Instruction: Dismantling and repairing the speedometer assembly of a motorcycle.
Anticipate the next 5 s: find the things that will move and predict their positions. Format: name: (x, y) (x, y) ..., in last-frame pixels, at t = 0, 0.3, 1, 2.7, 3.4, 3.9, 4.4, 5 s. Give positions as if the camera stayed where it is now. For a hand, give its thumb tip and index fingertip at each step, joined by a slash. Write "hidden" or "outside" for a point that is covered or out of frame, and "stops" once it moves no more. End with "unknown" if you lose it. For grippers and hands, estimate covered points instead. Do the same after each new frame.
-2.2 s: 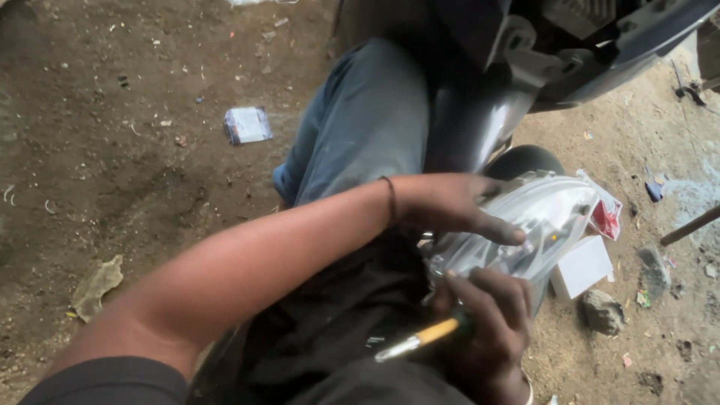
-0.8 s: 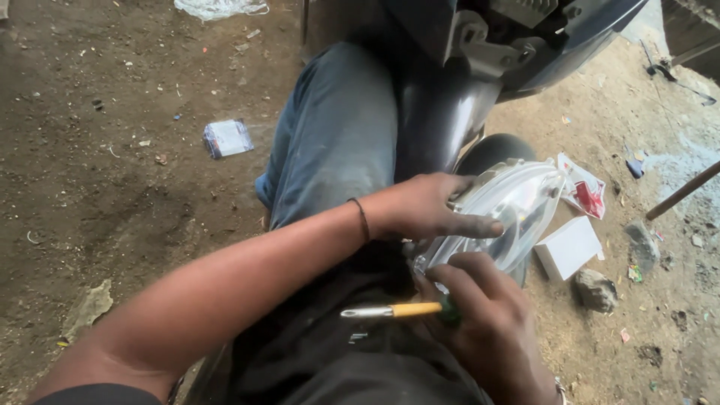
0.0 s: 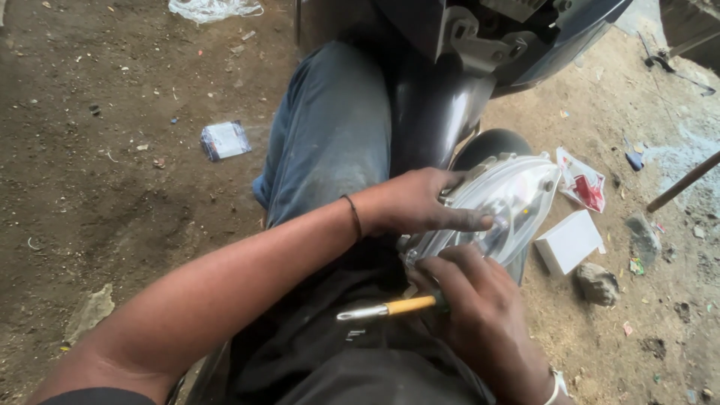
white speedometer assembly with clear cover: (486, 216) (487, 218) (491, 217) (498, 278) (507, 273) (510, 277) (509, 267) (509, 263)
screwdriver with green handle and yellow sleeve: (436, 300) (440, 310) (460, 300) outside outside outside outside outside
left hand: (489, 226)/(476, 186) (488, 228)/(476, 189) (466, 193)/(452, 176) (484, 362)/(509, 306) (486, 359)/(510, 303) (495, 358)/(521, 296) (489, 347)/(530, 277) (492, 345)/(529, 297)
right hand: (413, 286)/(424, 263) (417, 295)/(425, 261) (434, 271)/(448, 259) outside outside outside outside outside

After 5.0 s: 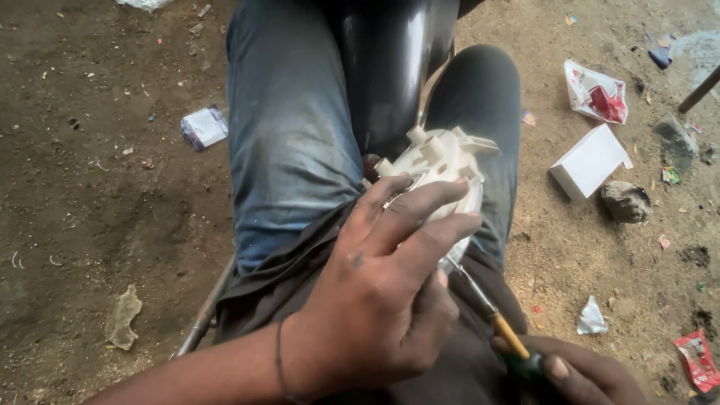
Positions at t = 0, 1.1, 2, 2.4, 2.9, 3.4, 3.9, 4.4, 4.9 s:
white speedometer assembly with clear cover: (436, 191) (452, 194) (467, 199) (462, 196) (465, 196) (465, 195) (467, 192) (472, 172) (483, 154)
screwdriver with green handle and yellow sleeve: (523, 353) (529, 356) (512, 363) (487, 355) (477, 354) (474, 346) (470, 338) (495, 308) (533, 296)
left hand: (431, 281)/(460, 223) (438, 278)/(471, 229) (442, 286)/(477, 230) (441, 271)/(469, 218) (446, 266)/(466, 224) (447, 256)/(462, 224) (445, 249)/(457, 222) (457, 201)/(468, 172) (487, 172)/(492, 154)
right hand: (550, 360)/(524, 342) (533, 386)/(553, 354) outside/(579, 395) (553, 394)/(529, 369) (546, 392)/(528, 375) unknown

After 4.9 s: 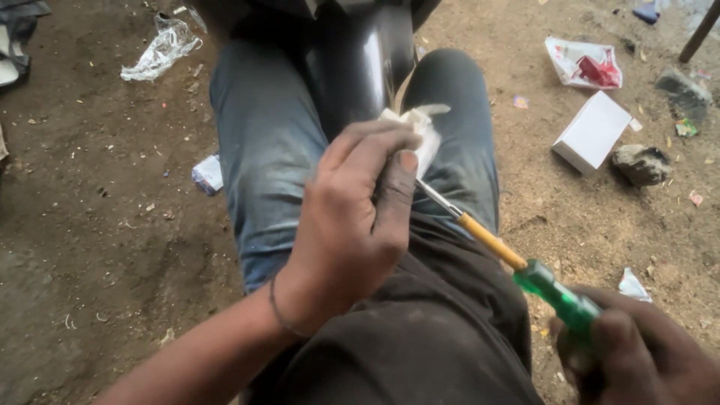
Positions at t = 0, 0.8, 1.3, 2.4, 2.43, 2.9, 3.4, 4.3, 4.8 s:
white speedometer assembly with clear cover: (407, 146) (412, 146) (424, 155) (418, 160) (418, 161) (417, 160) (419, 160) (415, 159) (405, 161)
screwdriver with green handle and yellow sleeve: (524, 268) (515, 257) (493, 241) (501, 235) (502, 238) (495, 232) (499, 240) (504, 216) (494, 222)
left hand: (412, 161)/(418, 144) (398, 152)/(407, 135) (401, 138)/(409, 127) (400, 134)/(408, 128) (400, 134)/(408, 128) (398, 134)/(405, 126) (395, 136)/(405, 128) (388, 137)/(397, 126) (362, 154)/(398, 123)
right hand: (580, 327)/(584, 296) (557, 302)/(612, 289) (588, 293)/(570, 277) (577, 296)/(557, 265) (563, 306)/(564, 259) (563, 297)/(560, 268) (551, 310)/(557, 269) (575, 267)/(578, 242) (577, 269)/(567, 256)

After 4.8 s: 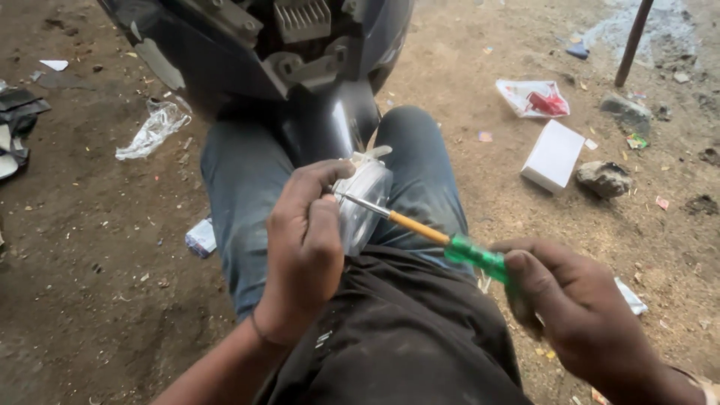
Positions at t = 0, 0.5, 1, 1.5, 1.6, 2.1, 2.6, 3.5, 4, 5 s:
white speedometer assembly with clear cover: (359, 201) (357, 202) (358, 203) (357, 202) (356, 201) (359, 201) (356, 202) (350, 199) (350, 197) (347, 193)
screwdriver with green handle and yellow sleeve: (449, 242) (459, 245) (448, 248) (452, 251) (444, 256) (454, 243) (455, 242) (457, 254) (455, 252) (450, 251)
left hand: (323, 201)/(350, 172) (332, 207)/(357, 181) (331, 200)/(349, 184) (331, 202)/(349, 184) (330, 199)/(348, 181) (345, 199)/(355, 184) (362, 227)/(354, 179) (371, 215)/(355, 184) (370, 209)/(350, 183) (369, 206)/(352, 176)
right hand: (520, 272)/(514, 263) (531, 270)/(512, 267) (514, 285)/(511, 270) (517, 288)/(526, 283) (530, 279)/(528, 326) (503, 277)/(528, 266) (499, 284)/(528, 254) (496, 304)/(512, 270) (495, 298)/(525, 267) (500, 293)/(508, 261)

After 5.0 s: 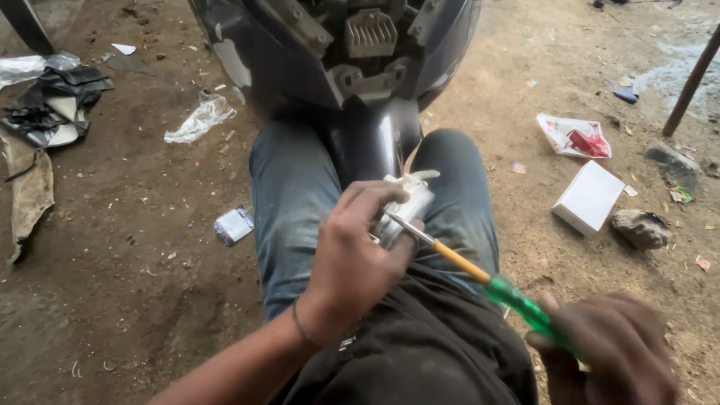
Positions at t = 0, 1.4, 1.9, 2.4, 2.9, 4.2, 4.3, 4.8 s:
white speedometer assembly with clear cover: (398, 210) (399, 217) (399, 218) (406, 215) (411, 210) (422, 214) (418, 209) (424, 216)
screwdriver with green handle and yellow sleeve: (489, 280) (487, 285) (486, 281) (498, 289) (504, 284) (519, 277) (520, 276) (523, 288)
left hand: (418, 226)/(406, 194) (417, 234)/(403, 202) (411, 234)/(404, 201) (422, 236)/(411, 205) (428, 233)/(420, 200) (438, 236)/(432, 199) (442, 234)/(432, 196) (446, 241)/(439, 204)
right hand: (538, 332)/(550, 300) (540, 331)/(537, 307) (545, 326)/(525, 315) (525, 345)/(522, 299) (522, 334)/(517, 298) (534, 305)/(536, 285) (534, 298)/(536, 281) (549, 312)/(544, 292)

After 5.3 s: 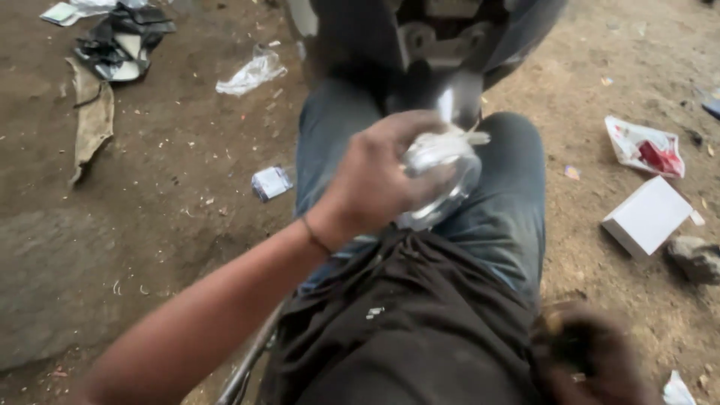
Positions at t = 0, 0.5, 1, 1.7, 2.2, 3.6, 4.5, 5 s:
white speedometer assembly with clear cover: (439, 180) (425, 182) (424, 180) (435, 175) (453, 183) (505, 190) (502, 179) (500, 172)
screwdriver with green handle and yellow sleeve: (554, 326) (378, 319) (375, 319) (370, 323) hidden (622, 217) (601, 265) (590, 263)
left hand: (451, 173)/(445, 130) (419, 195)/(400, 118) (383, 233)/(361, 151) (419, 202)/(390, 119) (469, 181)/(464, 111) (458, 220)/(480, 166) (535, 183)/(544, 136) (537, 164)/(540, 121)
right hand: (541, 355)/(552, 322) (398, 320)/(387, 312) (397, 324)/(393, 318) (388, 318)/(386, 312) (400, 323)/(392, 317) (581, 205)/(578, 200) (571, 239)/(570, 244) (552, 244)/(558, 243)

